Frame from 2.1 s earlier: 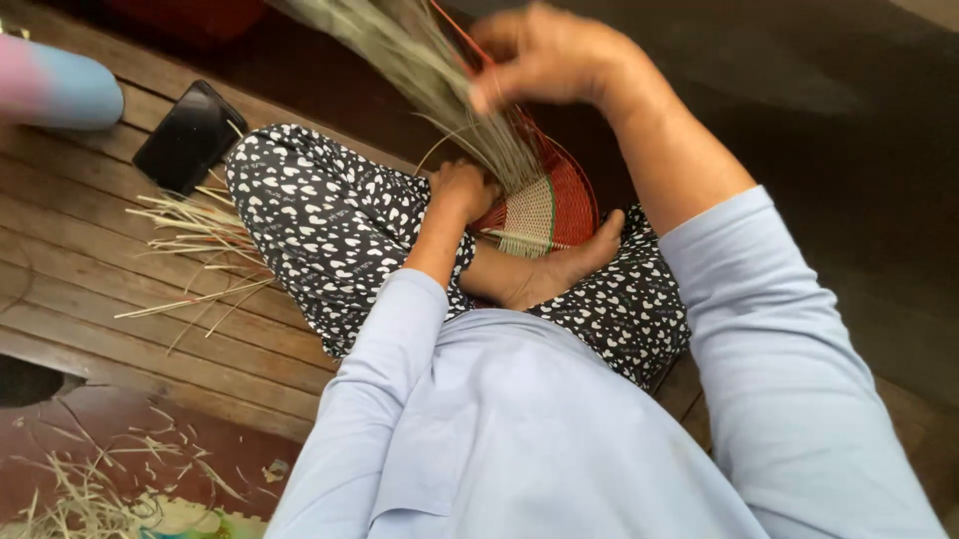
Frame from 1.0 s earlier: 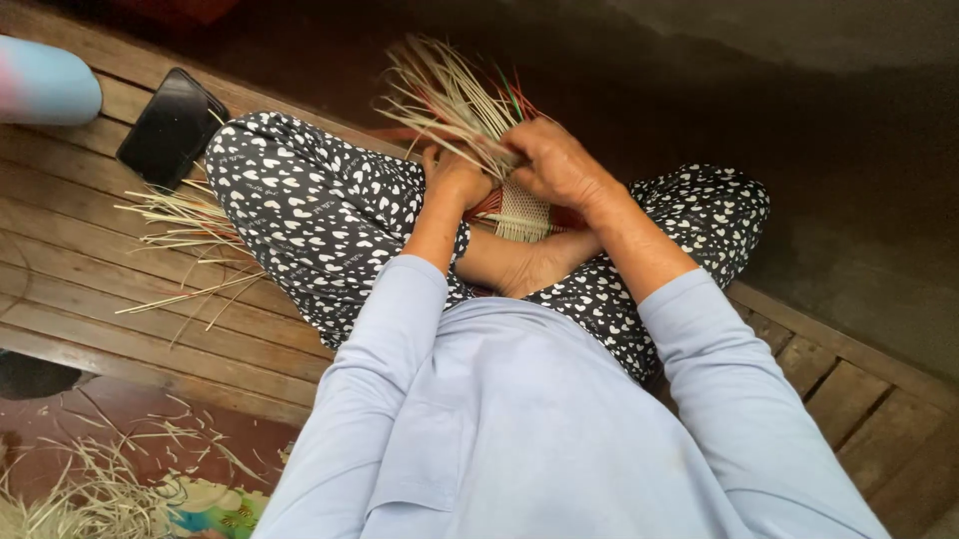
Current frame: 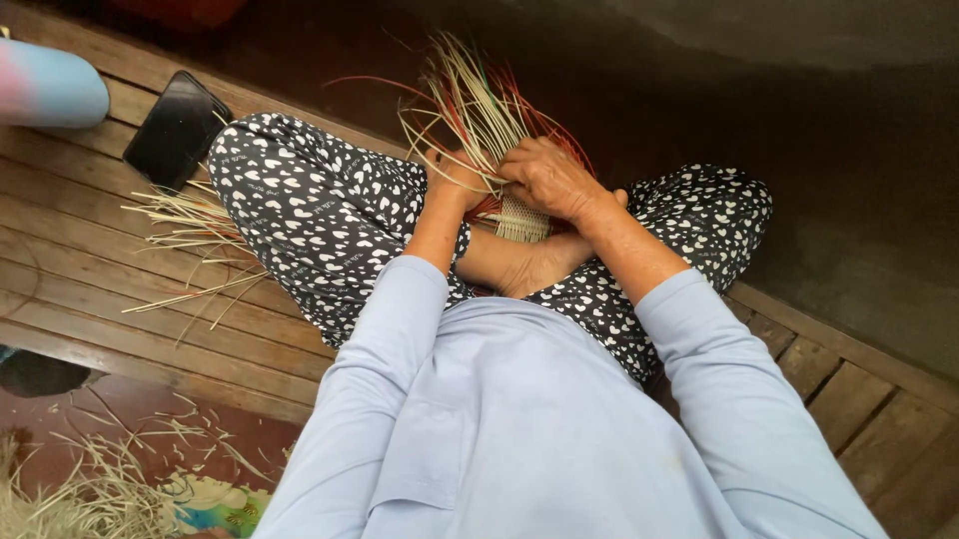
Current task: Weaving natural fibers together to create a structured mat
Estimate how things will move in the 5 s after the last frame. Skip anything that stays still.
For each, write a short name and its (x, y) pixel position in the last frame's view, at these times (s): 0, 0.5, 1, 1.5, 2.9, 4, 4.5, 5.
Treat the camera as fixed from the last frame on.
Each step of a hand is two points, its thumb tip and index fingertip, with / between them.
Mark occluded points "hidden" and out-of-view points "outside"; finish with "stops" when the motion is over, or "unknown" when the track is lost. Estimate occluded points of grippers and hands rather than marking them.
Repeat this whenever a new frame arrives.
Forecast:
left hand: (495, 175)/(490, 172) (486, 176)/(488, 173) (489, 177)/(482, 169) (498, 178)/(492, 173) (502, 177)/(499, 176) (477, 169)/(478, 165) (487, 174)/(489, 172) (485, 177)/(485, 179)
right hand: (505, 191)/(508, 184) (501, 186)/(505, 180) (505, 179)/(510, 173) (506, 171)/(512, 170) (521, 180)/(520, 171) (503, 178)/(512, 173) (512, 187)/(518, 183) (503, 181)/(512, 173)

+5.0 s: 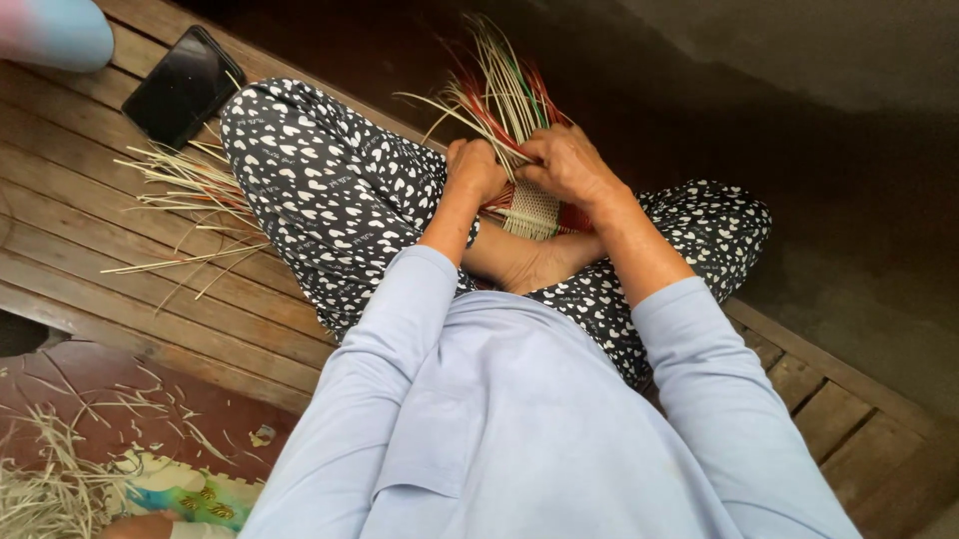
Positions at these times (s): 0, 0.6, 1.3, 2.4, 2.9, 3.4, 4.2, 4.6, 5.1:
left hand: (498, 169)/(496, 172) (499, 168)/(498, 173) (510, 163)/(502, 167) (507, 171)/(509, 170) (515, 163)/(509, 159) (509, 167)/(510, 159) (524, 157)/(512, 155) (510, 164)/(508, 164) (514, 169)/(516, 169)
right hand: (518, 174)/(527, 167) (523, 164)/(529, 161) (521, 156)/(531, 152) (536, 176)/(543, 166) (533, 172)/(541, 167) (535, 183)/(541, 178) (537, 170)/(539, 163) (529, 168)/(540, 163) (519, 142)/(531, 138)

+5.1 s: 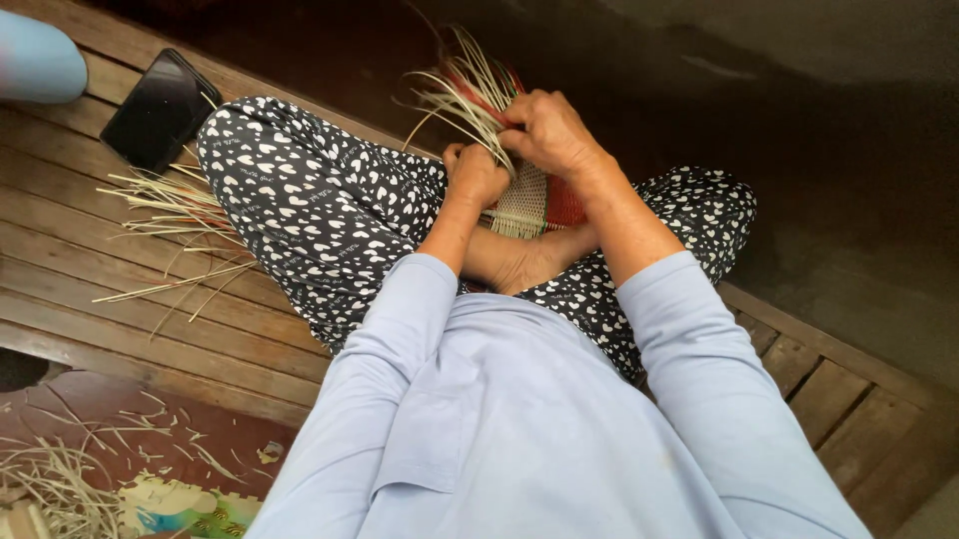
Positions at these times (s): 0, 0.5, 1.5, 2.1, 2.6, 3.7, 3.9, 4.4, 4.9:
left hand: (496, 169)/(498, 169) (494, 172)/(496, 171) (506, 166)/(501, 171) (508, 172)/(507, 167) (516, 159)/(504, 153) (509, 167)/(503, 160) (510, 161)/(492, 150) (509, 165)/(504, 163) (504, 160)/(498, 160)
right hand: (497, 142)/(509, 138) (522, 166)/(531, 160) (514, 146)/(525, 139) (522, 136)/(522, 134) (521, 163)/(524, 154) (512, 129)/(518, 124) (519, 152)/(530, 146) (514, 122)/(521, 119) (531, 166)/(542, 158)

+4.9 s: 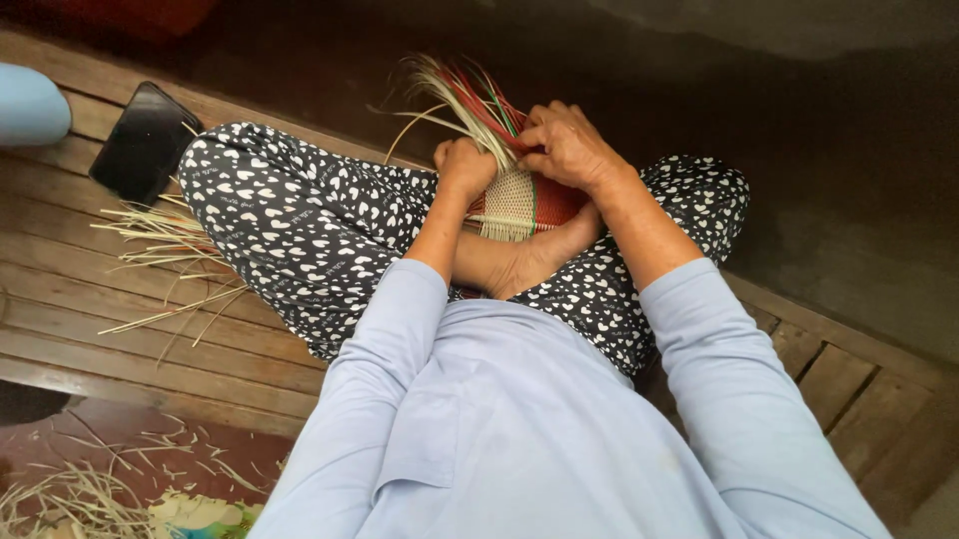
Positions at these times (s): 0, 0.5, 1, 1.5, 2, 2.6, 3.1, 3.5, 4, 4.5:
left hand: (491, 159)/(486, 159) (517, 150)/(495, 154) (500, 165)/(497, 164) (501, 155)/(492, 158) (508, 152)/(496, 151) (511, 147)/(508, 150) (499, 146)/(500, 152) (504, 155)/(495, 160) (510, 143)/(504, 148) (522, 143)/(519, 150)
right hand: (517, 164)/(527, 156) (513, 152)/(510, 142) (508, 125)/(516, 122) (523, 160)/(525, 153) (519, 135)/(520, 127) (516, 122)/(525, 120) (524, 152)/(525, 145) (509, 122)/(511, 120) (533, 144)/(531, 139) (544, 138)/(542, 134)

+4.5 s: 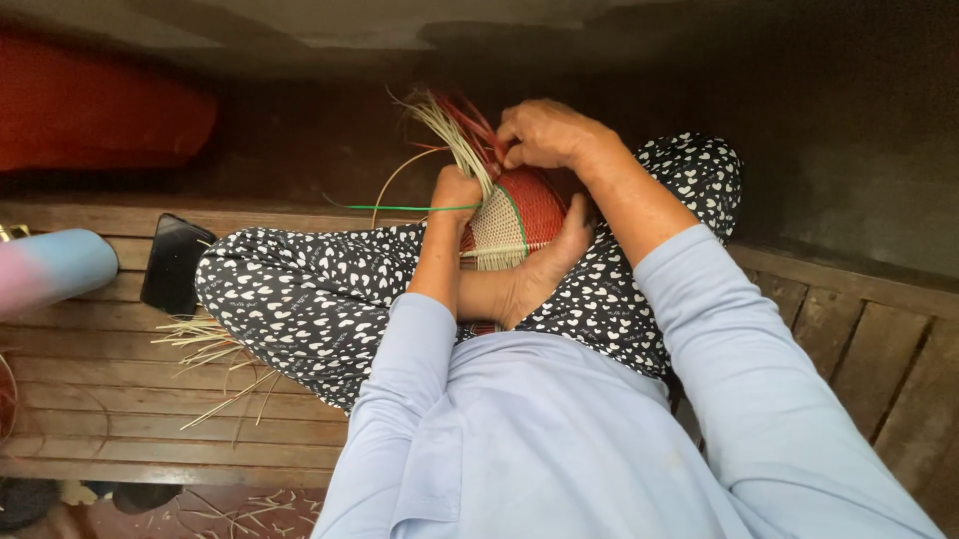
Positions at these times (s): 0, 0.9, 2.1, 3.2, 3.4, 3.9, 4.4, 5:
right hand: (506, 166)/(503, 162) (501, 170)/(500, 167) (494, 172)/(492, 170) (492, 174)/(489, 168) (499, 183)/(497, 173) (480, 155)/(486, 154) (504, 171)/(501, 163) (499, 158)/(496, 150)

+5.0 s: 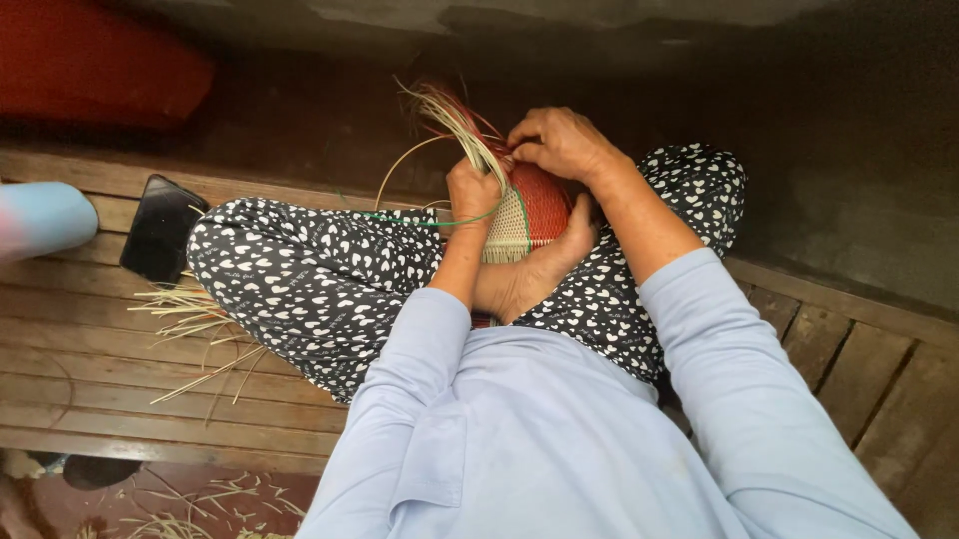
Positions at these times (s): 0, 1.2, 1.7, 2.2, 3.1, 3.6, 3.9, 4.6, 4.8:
red and cream woven mat with loose fiber ends: (515, 208) (508, 205) (507, 206) (505, 203) (511, 208) (514, 209) (509, 209) (496, 219) (497, 194)
left hand: (503, 156)/(500, 165) (517, 161)/(509, 157) (517, 158)/(509, 155) (513, 147)/(507, 152) (500, 158)/(503, 163) (508, 157)/(502, 159) (497, 159)/(498, 165) (433, 97)/(422, 98) (413, 88)/(401, 86)
right hand: (513, 151)/(510, 143) (524, 164)/(514, 156) (522, 157)/(508, 138) (513, 163)/(510, 155) (485, 138)/(480, 133) (495, 139)/(489, 137) (491, 152)/(486, 153) (434, 187)/(439, 145) (480, 258)/(495, 246)

